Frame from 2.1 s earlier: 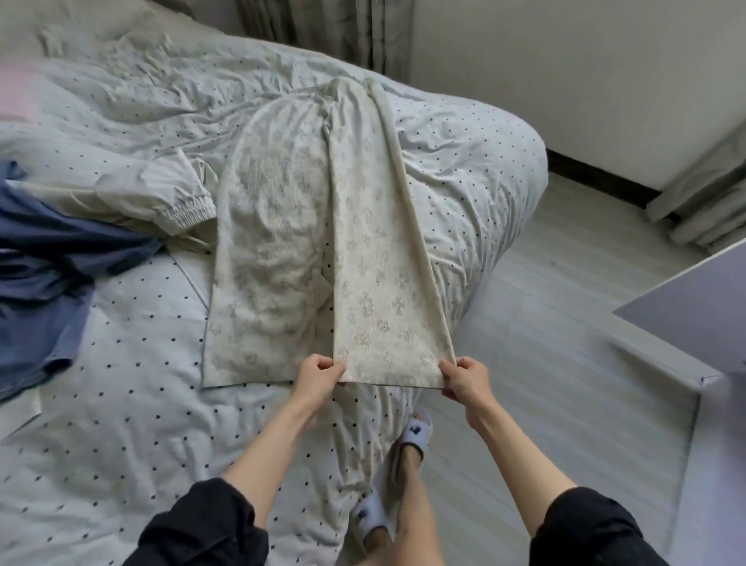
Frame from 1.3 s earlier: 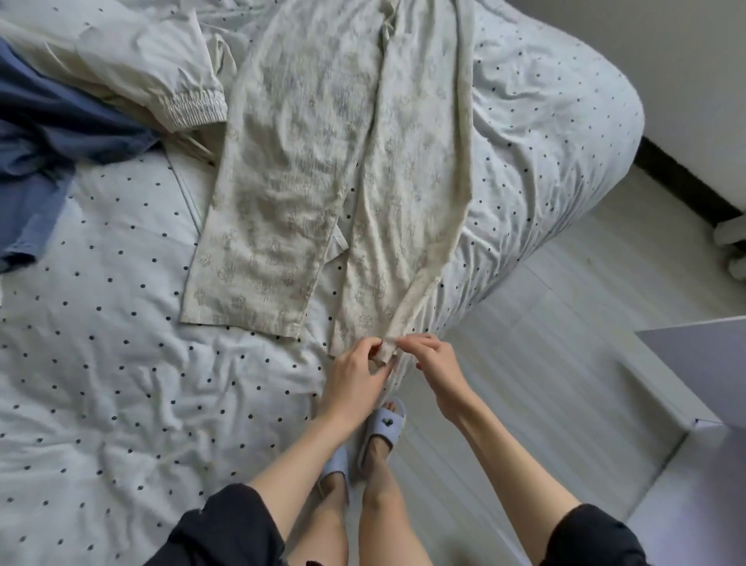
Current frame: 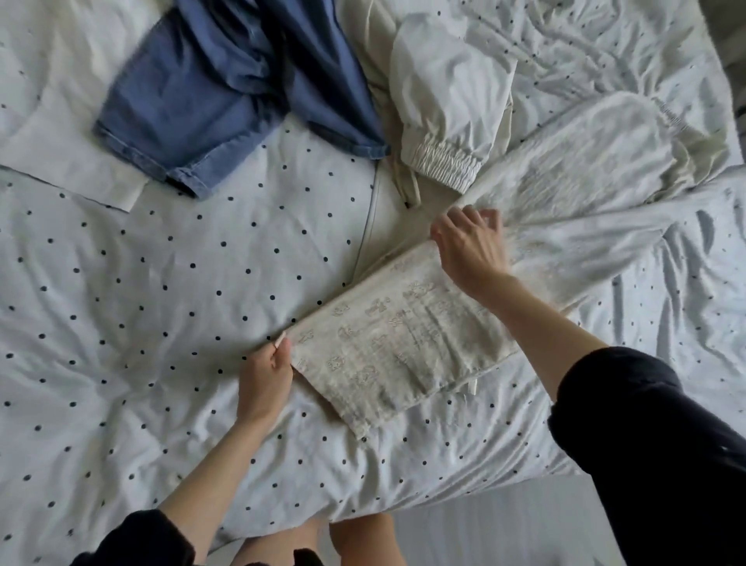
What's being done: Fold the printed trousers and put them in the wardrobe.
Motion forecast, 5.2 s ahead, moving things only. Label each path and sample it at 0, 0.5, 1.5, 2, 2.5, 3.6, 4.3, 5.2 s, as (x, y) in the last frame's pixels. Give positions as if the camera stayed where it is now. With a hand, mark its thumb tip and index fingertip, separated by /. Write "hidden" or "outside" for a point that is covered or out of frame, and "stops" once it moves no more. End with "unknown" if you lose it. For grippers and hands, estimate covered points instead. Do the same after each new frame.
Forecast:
beige printed trousers: (507, 251) (544, 239) (551, 215) (591, 212) (557, 218) (569, 221) (554, 200) (609, 230)
left hand: (284, 337)/(287, 365) (312, 331)/(293, 326) (624, 217)/(617, 217) (607, 152)/(596, 164) (544, 125)/(535, 137) (632, 143)/(606, 110) (641, 220)/(664, 174) (687, 255)/(669, 212)
right hand: (442, 233)/(441, 231) (496, 223)/(491, 217) (694, 204)/(692, 187) (710, 137)/(711, 132) (665, 81)/(649, 76) (707, 146)/(699, 151) (744, 121)/(737, 129) outside

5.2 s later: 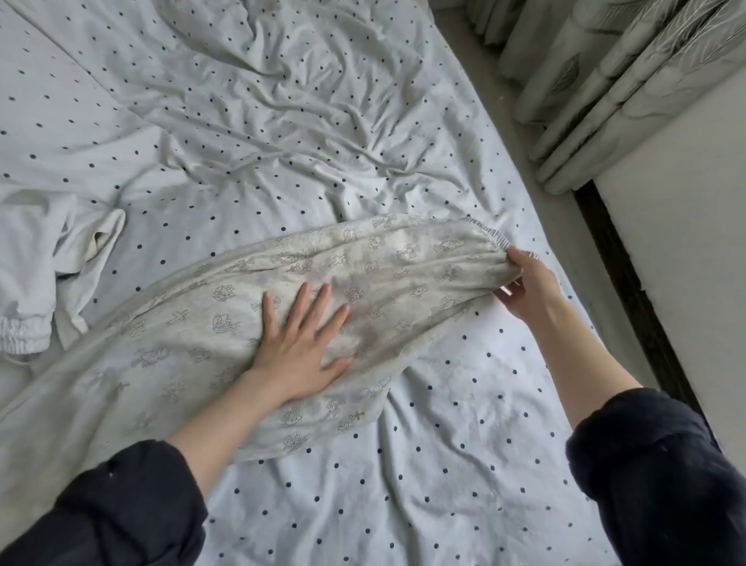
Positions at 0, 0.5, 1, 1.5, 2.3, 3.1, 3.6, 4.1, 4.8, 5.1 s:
beige printed trousers: (251, 344) (191, 389) (143, 410) (125, 429) (76, 456) outside outside outside outside outside
left hand: (357, 355)/(347, 298) (164, 315)/(204, 305) (280, 360)/(258, 306) (247, 372)/(235, 331) (160, 438)/(149, 397) outside (15, 554)/outside outside outside outside
right hand: (503, 248)/(503, 252) (265, 341)/(250, 311) (354, 295)/(367, 280) (304, 302)/(319, 300) (199, 381)/(202, 387) outside (33, 478)/(22, 493) outside outside/(19, 517) outside/(28, 498)

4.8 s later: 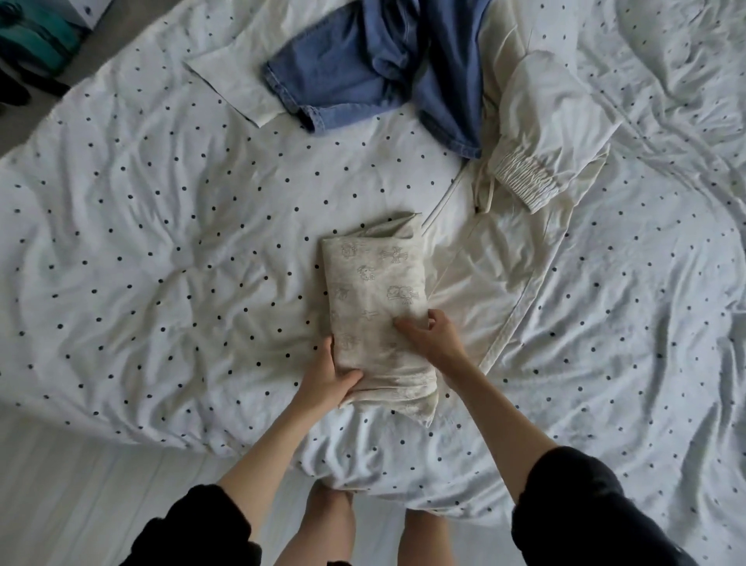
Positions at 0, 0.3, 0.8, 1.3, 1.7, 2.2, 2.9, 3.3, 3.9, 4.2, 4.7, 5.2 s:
beige printed trousers: (377, 313) (426, 322) (467, 319) (452, 327) (458, 327) (470, 338) (511, 334) (610, 357) outside hidden hidden hidden
left hand: (363, 369)/(344, 335) (390, 333)/(374, 272) (419, 330)/(436, 292) (408, 291)/(401, 284) (391, 320)/(382, 329) (424, 338)/(430, 349) (488, 317)/(485, 315) (585, 335)/(587, 322) outside unknown
right hand: (391, 320)/(415, 315) (449, 322)/(453, 308) (479, 355)/(495, 326) (517, 346)/(555, 327) (495, 295)/(506, 272) (497, 297)/(505, 309) (560, 326)/(553, 324) (711, 383)/(727, 386) unknown

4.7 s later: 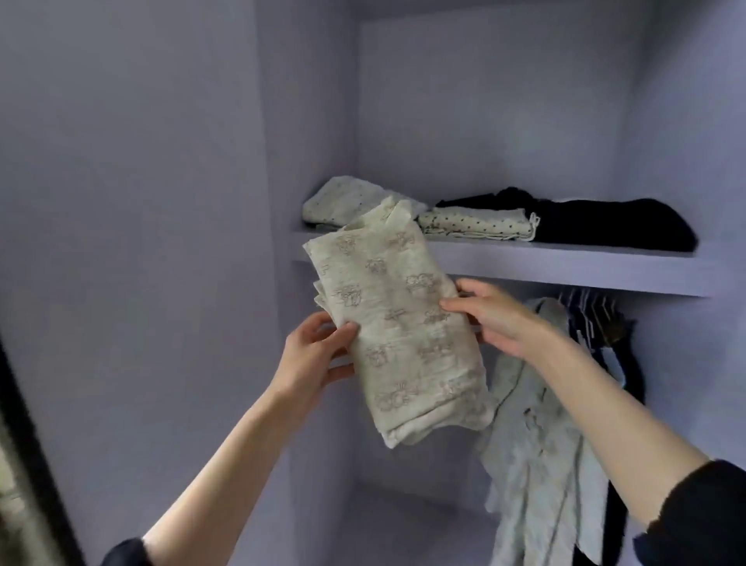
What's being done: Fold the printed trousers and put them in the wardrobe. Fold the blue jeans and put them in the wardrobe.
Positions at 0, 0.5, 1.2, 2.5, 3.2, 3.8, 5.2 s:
beige printed trousers: (399, 327) (553, 173) (586, 171) (537, 182) hidden hidden hidden
left hand: (356, 325)/(357, 320) (524, 186)/(526, 181) (579, 186)/(574, 194) (678, 331)/(707, 330) unknown
right hand: (436, 306)/(429, 295) (577, 155)/(573, 153) (593, 156)/(591, 154) (739, 362)/(735, 351) unknown

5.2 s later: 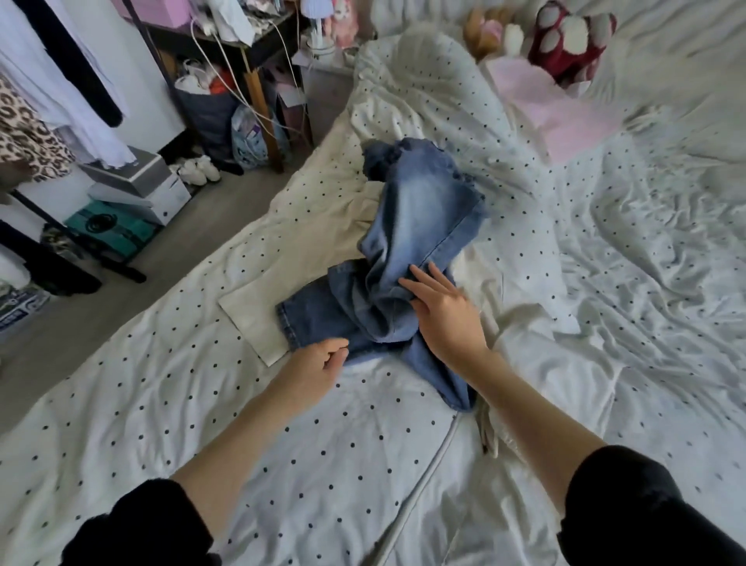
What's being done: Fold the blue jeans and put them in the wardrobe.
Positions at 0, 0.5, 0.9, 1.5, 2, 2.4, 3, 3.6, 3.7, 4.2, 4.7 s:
blue jeans: (394, 263) (362, 374) (338, 429) (361, 385) (351, 381) (358, 463) outside outside outside hidden outside
left hand: (342, 344)/(346, 332) (340, 435)/(339, 403) outside (326, 335)/(331, 302) (305, 300)/(311, 259) (348, 280)/(399, 206) (503, 310)/(507, 302) (663, 331)/(716, 311) outside outside outside
right hand: (412, 291)/(398, 275) outside/(371, 547) (431, 468)/(426, 433) (422, 286)/(445, 285) (414, 299)/(413, 287) (535, 394)/(538, 397) outside unknown

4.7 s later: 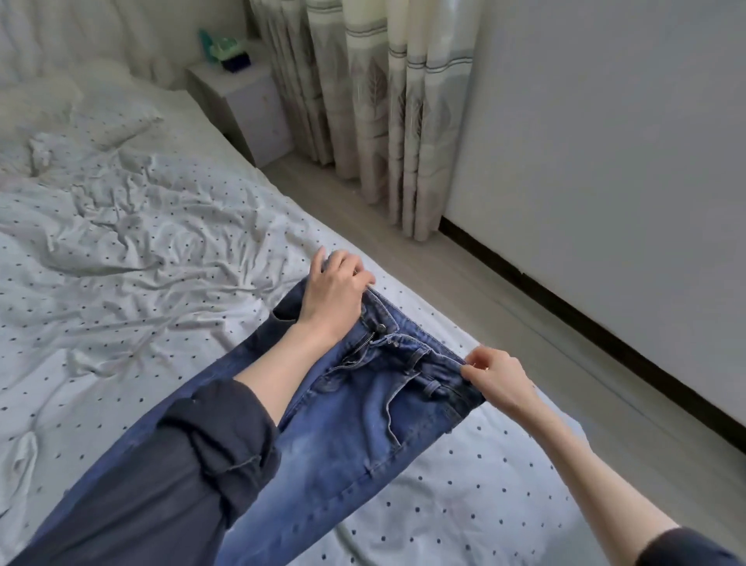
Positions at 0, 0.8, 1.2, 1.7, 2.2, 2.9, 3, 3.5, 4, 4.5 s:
blue jeans: (315, 432) (203, 515) (136, 554) outside outside outside outside outside outside outside
left hand: (353, 297)/(365, 287) (113, 493)/(124, 467) outside/(16, 559) outside outside outside outside outside outside outside
right hand: (465, 370)/(462, 374) (189, 436)/(199, 416) (79, 508)/(79, 495) (33, 478)/(23, 472) (14, 431)/(19, 421) outside outside outside outside outside

